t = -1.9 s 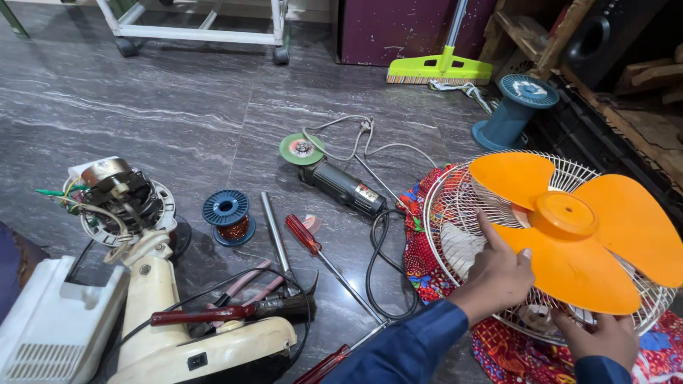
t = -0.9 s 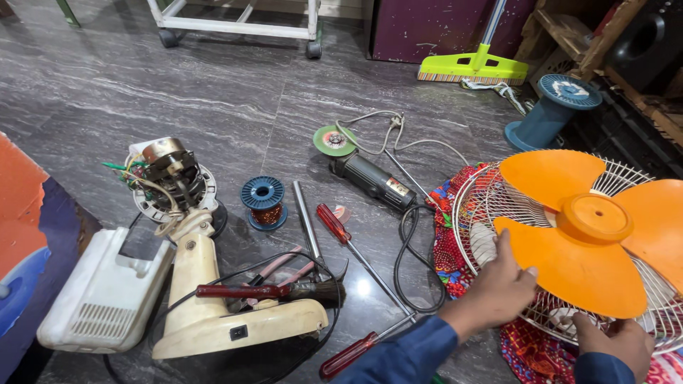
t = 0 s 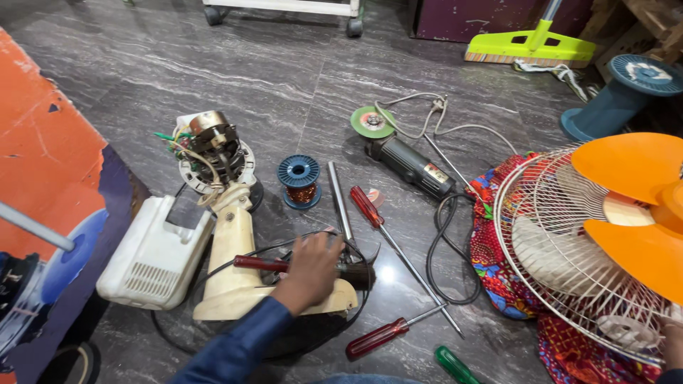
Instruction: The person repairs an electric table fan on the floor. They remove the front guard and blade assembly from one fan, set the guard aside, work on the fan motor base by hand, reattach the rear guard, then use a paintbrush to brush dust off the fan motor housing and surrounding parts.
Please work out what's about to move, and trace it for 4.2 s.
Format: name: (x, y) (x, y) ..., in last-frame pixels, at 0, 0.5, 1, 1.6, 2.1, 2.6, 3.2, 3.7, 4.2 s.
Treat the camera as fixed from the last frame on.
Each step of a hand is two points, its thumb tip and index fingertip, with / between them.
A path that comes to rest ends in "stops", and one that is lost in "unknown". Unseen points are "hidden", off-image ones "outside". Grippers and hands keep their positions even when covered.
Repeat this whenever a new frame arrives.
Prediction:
white wire fan guard: (592, 254) (510, 221) stops
red-handled paintbrush: (280, 267) (287, 261) (193, 278) (198, 301) (171, 287) (186, 288) (132, 223) (165, 218) (177, 238)
left hand: (332, 267)/(339, 237) (265, 265)/(270, 239) (150, 311)/(167, 267) (181, 310)/(126, 292) (159, 284)/(113, 264) (225, 279)/(209, 268) (161, 205)/(171, 223) (203, 215)/(197, 230) (210, 231)/(197, 208)
right hand: (637, 306)/(633, 306) (554, 308)/(557, 310) (349, 273)/(354, 252) (320, 323)/(321, 279) (320, 320)/(324, 277) stops

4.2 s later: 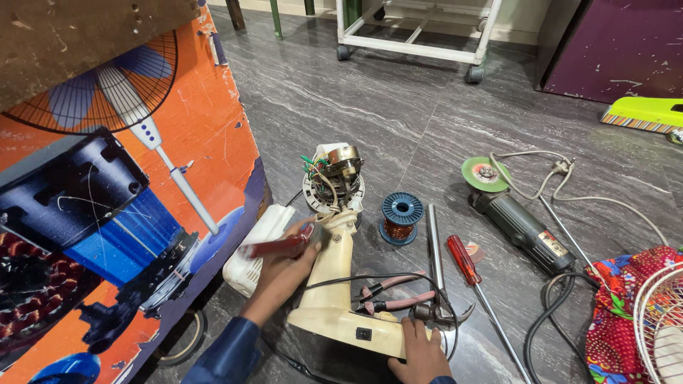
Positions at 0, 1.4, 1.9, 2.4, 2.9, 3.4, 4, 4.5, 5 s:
red-handled paintbrush: (290, 245) (310, 270) (293, 260) (291, 294) (303, 317) (274, 317) (267, 306) (278, 317) (278, 317)
left hand: (319, 247)/(312, 223) (333, 272)/(328, 248) (311, 258)/(304, 245) (321, 306)/(315, 289) (339, 321)/(333, 309) (280, 336)/(267, 316) (272, 328)/(247, 307) (361, 329)/(334, 295) (369, 338)/(339, 294)
right hand: (392, 365)/(405, 318) (393, 364)/(407, 319) (395, 363)/(407, 318) (391, 365)/(406, 320) (392, 363)/(405, 317) (390, 362)/(405, 316) (371, 358)/(411, 323) (374, 341)/(414, 322) (378, 367)/(419, 315)

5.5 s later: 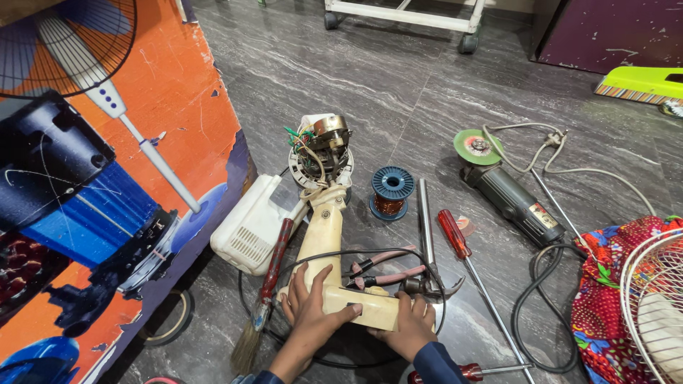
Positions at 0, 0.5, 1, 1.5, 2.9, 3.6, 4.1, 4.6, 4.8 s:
left hand: (362, 310)/(328, 269) (350, 307)/(329, 271) (351, 314)/(345, 278) (348, 312)/(338, 281) (350, 318)/(340, 282) (353, 294)/(346, 274) (371, 297)/(370, 279) (374, 268)/(373, 271) (364, 267)/(365, 259)
right hand: (370, 336)/(401, 293) (369, 336)/(400, 294) (369, 337)/(400, 295) (368, 335)/(399, 293) (372, 343)/(390, 299) (371, 350)/(392, 305) (370, 356)/(389, 310) stops

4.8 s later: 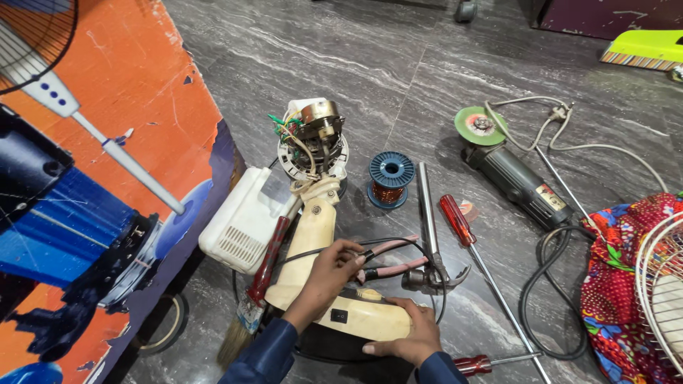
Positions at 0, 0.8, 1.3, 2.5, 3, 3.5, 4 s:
left hand: (365, 260)/(365, 251) (340, 250)/(331, 221) (346, 248)/(350, 237) (315, 232)/(329, 236) (344, 244)/(341, 237) (377, 331)/(382, 306) (367, 315)/(363, 292)

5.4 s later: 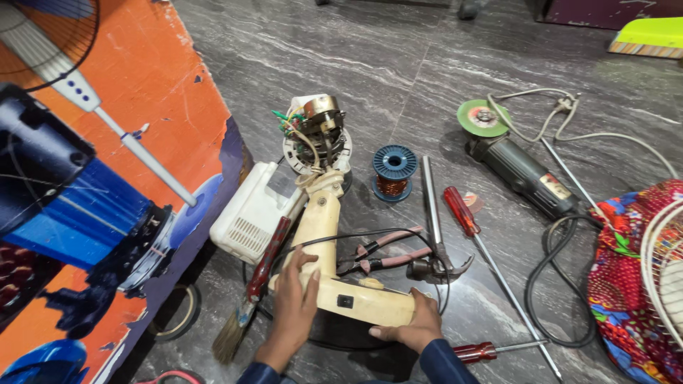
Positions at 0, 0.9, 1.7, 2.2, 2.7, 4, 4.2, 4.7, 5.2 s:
cream table fan body with exposed motor: (319, 219) (344, 211) (344, 215) (342, 215) stops
left hand: (316, 272)/(302, 243) (365, 246)/(336, 209) (327, 285)/(303, 239) (391, 292)/(349, 248) (388, 292)/(348, 247) (369, 277)/(347, 246) (368, 279)/(347, 247) (367, 279)/(347, 248) (371, 284)/(349, 248)
right hand: (376, 335)/(417, 291) (426, 305)/(432, 273) (414, 307)/(428, 270) (405, 295)/(420, 260) (397, 299)/(414, 262) (391, 289)/(405, 266) (387, 297)/(412, 271) (383, 296)/(421, 268) (394, 293)/(425, 266)

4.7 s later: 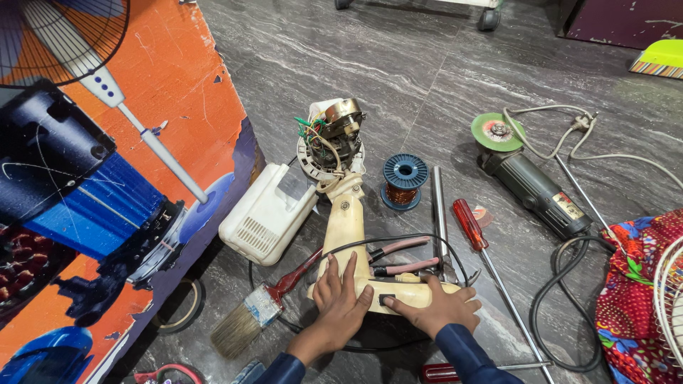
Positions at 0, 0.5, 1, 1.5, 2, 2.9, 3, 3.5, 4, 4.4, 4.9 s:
left hand: (371, 287)/(353, 254) (374, 292)/(354, 254) (372, 289)/(353, 254) (375, 289)/(352, 254) (382, 296)/(361, 256) (376, 296)/(362, 257) (367, 288)/(360, 255) (366, 288)/(359, 257) (375, 289)/(359, 258) (385, 300)/(358, 258) (382, 298)/(358, 257)
right hand: (386, 304)/(426, 279) (396, 302)/(429, 276) (388, 301)/(441, 276) (394, 304)/(437, 273) (395, 305)/(435, 281) (397, 303)/(437, 282) (396, 302)/(439, 281) (391, 303)/(443, 282) (394, 303)/(440, 281) (402, 302)/(432, 282) (411, 288)/(411, 275)

